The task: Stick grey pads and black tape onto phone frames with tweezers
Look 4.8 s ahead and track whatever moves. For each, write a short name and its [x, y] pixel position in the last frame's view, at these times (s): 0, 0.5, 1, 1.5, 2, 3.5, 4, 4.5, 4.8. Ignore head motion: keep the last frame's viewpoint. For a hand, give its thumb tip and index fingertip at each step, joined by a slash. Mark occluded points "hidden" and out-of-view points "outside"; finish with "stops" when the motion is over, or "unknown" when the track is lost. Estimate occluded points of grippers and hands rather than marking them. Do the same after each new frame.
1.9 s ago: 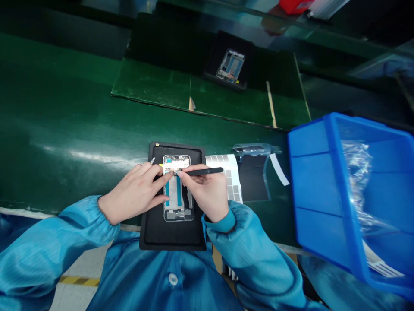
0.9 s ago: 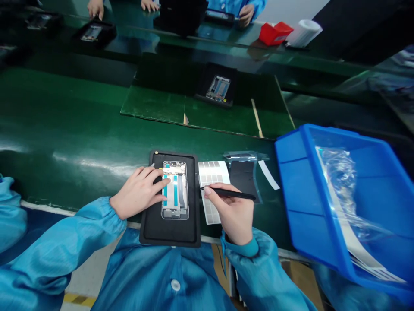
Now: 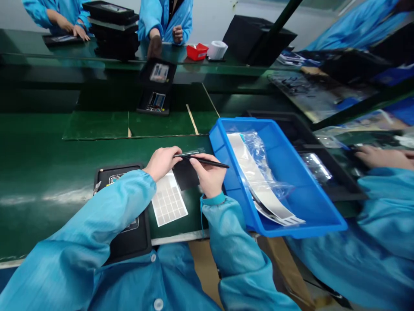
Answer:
black tweezers: [206, 161] [202, 162] [202, 161] [154, 173] [143, 172] [143, 147] [128, 146] [118, 150] [117, 152]
black tray with phone frame: hidden hidden hidden hidden outside outside [69, 171] [107, 181] [110, 182]
left hand: [180, 158]/[181, 154] [180, 158]/[180, 158] [179, 158]/[180, 159] [116, 163]/[119, 154] [66, 173]/[68, 166] outside [98, 192]/[99, 196] [102, 188]/[105, 184] [97, 178]/[98, 169]
right hand: [191, 158]/[194, 156] [186, 159]/[188, 156] [186, 157]/[188, 156] [136, 175]/[141, 176] [123, 175]/[130, 176] [126, 153]/[136, 163] [109, 149]/[120, 150] [101, 156]/[111, 158] [101, 160]/[108, 161]

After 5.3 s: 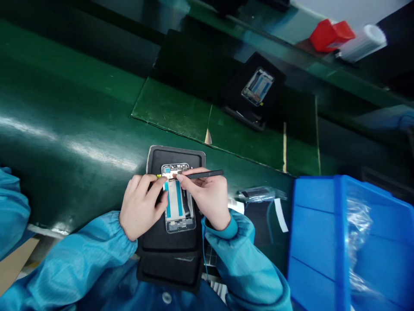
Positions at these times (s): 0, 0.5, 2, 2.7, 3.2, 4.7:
black tweezers: [201, 175] [202, 174] [201, 179] [257, 222] [302, 261] [310, 228]
black tray with phone frame: [173, 198] [173, 198] [173, 198] [131, 159] [116, 42] [116, 42]
left hand: [164, 191]/[166, 178] [164, 191]/[166, 178] [165, 193]/[173, 178] [102, 138]/[102, 138] outside/[108, 6] [253, 197]/[256, 196]
right hand: [177, 175]/[181, 175] [177, 175]/[181, 175] [179, 177]/[182, 175] [229, 209]/[230, 202] [272, 244]/[272, 236] [281, 211]/[283, 208]

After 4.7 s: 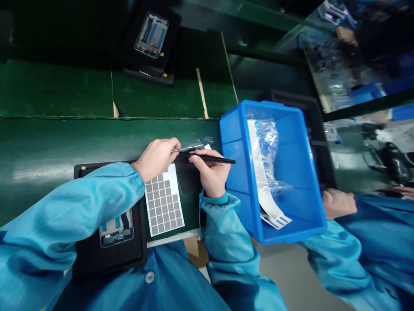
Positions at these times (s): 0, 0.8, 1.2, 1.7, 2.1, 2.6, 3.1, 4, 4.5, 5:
black tweezers: [213, 159] [214, 160] [214, 160] [217, 158] [190, 168] [133, 181] [132, 179] [143, 182] [168, 193] [167, 193]
black tray with phone frame: [110, 225] [110, 225] [110, 225] [110, 225] [110, 225] [110, 225] [110, 225] [110, 225] [114, 221] outside
black tape sheet on clear film: [189, 170] [179, 175] [179, 174] [180, 173] [185, 176] stops
small piece of black tape: hidden hidden hidden [184, 151] [160, 174] [106, 190] [107, 190] [111, 189] hidden hidden
left hand: [176, 153]/[179, 151] [183, 152]/[183, 154] [184, 151]/[183, 154] [181, 153]/[184, 148] [130, 151]/[136, 135] [101, 201]/[103, 190] [101, 201]/[104, 190] [98, 207]/[108, 190] [80, 204]/[83, 188] outside
right hand: [191, 155]/[194, 151] [193, 156]/[197, 152] [193, 155]/[198, 153] [195, 152]/[200, 151] [164, 169]/[168, 167] [111, 185]/[114, 188] [109, 185]/[113, 187] [121, 184]/[126, 180] [149, 191]/[153, 187] [151, 192]/[151, 187]

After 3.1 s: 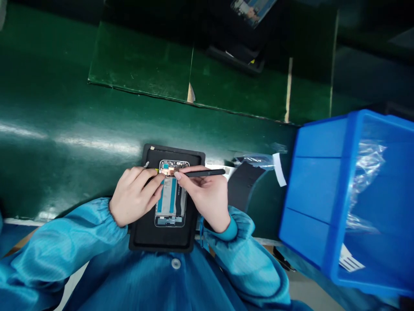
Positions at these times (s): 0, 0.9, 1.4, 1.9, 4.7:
black tweezers: [202, 173] [219, 181] [233, 198] [228, 196] [238, 308]
black tray with phone frame: [167, 198] [167, 198] [165, 205] [54, 166] hidden
black tray with phone frame: [249, 12] [249, 12] [249, 12] [249, 12] [157, 195]
black tray with phone frame: [235, 59] [235, 59] [235, 59] [235, 59] [154, 208]
left hand: [160, 186]/[164, 175] [159, 191]/[170, 177] [139, 182]/[140, 167] [11, 147]/[18, 142] [147, 143]/[163, 119]
right hand: [176, 172]/[177, 176] [190, 175]/[194, 172] [215, 190]/[213, 186] [216, 191]/[209, 185] [230, 292]/[204, 286]

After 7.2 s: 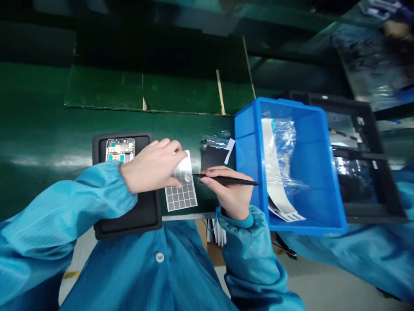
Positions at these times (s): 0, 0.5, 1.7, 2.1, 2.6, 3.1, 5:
black tweezers: [226, 180] [179, 189] [138, 149] [139, 149] [140, 149] [140, 150] [187, 178]
black tray with phone frame: [129, 183] [129, 183] [129, 183] [129, 183] [129, 183] [129, 183] [12, 156]
small grey pad: [188, 176] [145, 188] [119, 157] [118, 157] [119, 157] [119, 158] hidden
left hand: [180, 182]/[184, 161] [144, 186]/[143, 189] [123, 191]/[124, 181] [109, 169]/[109, 158] [110, 170]/[110, 160] [110, 170]/[114, 158] [2, 134]/outside
right hand: [199, 177]/[204, 174] [157, 189]/[161, 184] [117, 153]/[128, 152] [117, 153]/[128, 153] [119, 153]/[129, 153] [120, 154]/[129, 154] [175, 174]/[178, 170]

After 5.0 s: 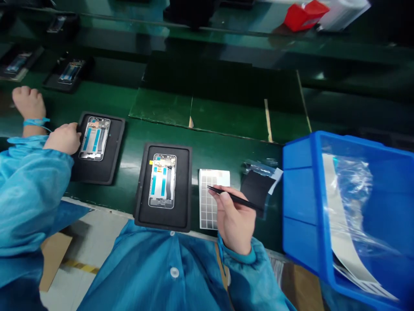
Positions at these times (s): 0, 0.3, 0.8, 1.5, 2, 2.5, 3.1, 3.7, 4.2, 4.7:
black tweezers: [234, 199] [257, 203] [237, 191] [237, 191] [237, 202] [205, 190] [185, 170] [184, 170] [184, 171] [192, 173]
small grey pad: hidden hidden [215, 186] [215, 186] [197, 198] [174, 189] [163, 169] stops
left hand: [93, 131]/[89, 124] [181, 169]/[185, 160] [206, 189]/[208, 181] [209, 186]/[208, 181] [197, 196]/[193, 196] [174, 188]/[172, 190] [154, 176]/[155, 169] [153, 177]/[155, 170] [155, 178]/[159, 168] [156, 179]/[163, 169]
right hand: [222, 192]/[224, 189] [236, 195]/[241, 192] [219, 187]/[221, 184] [220, 187]/[224, 185] [209, 198]/[218, 194] [183, 190]/[189, 187] [167, 168]/[171, 167] [166, 168]/[169, 167] [166, 168]/[169, 168] [173, 169]/[178, 168]

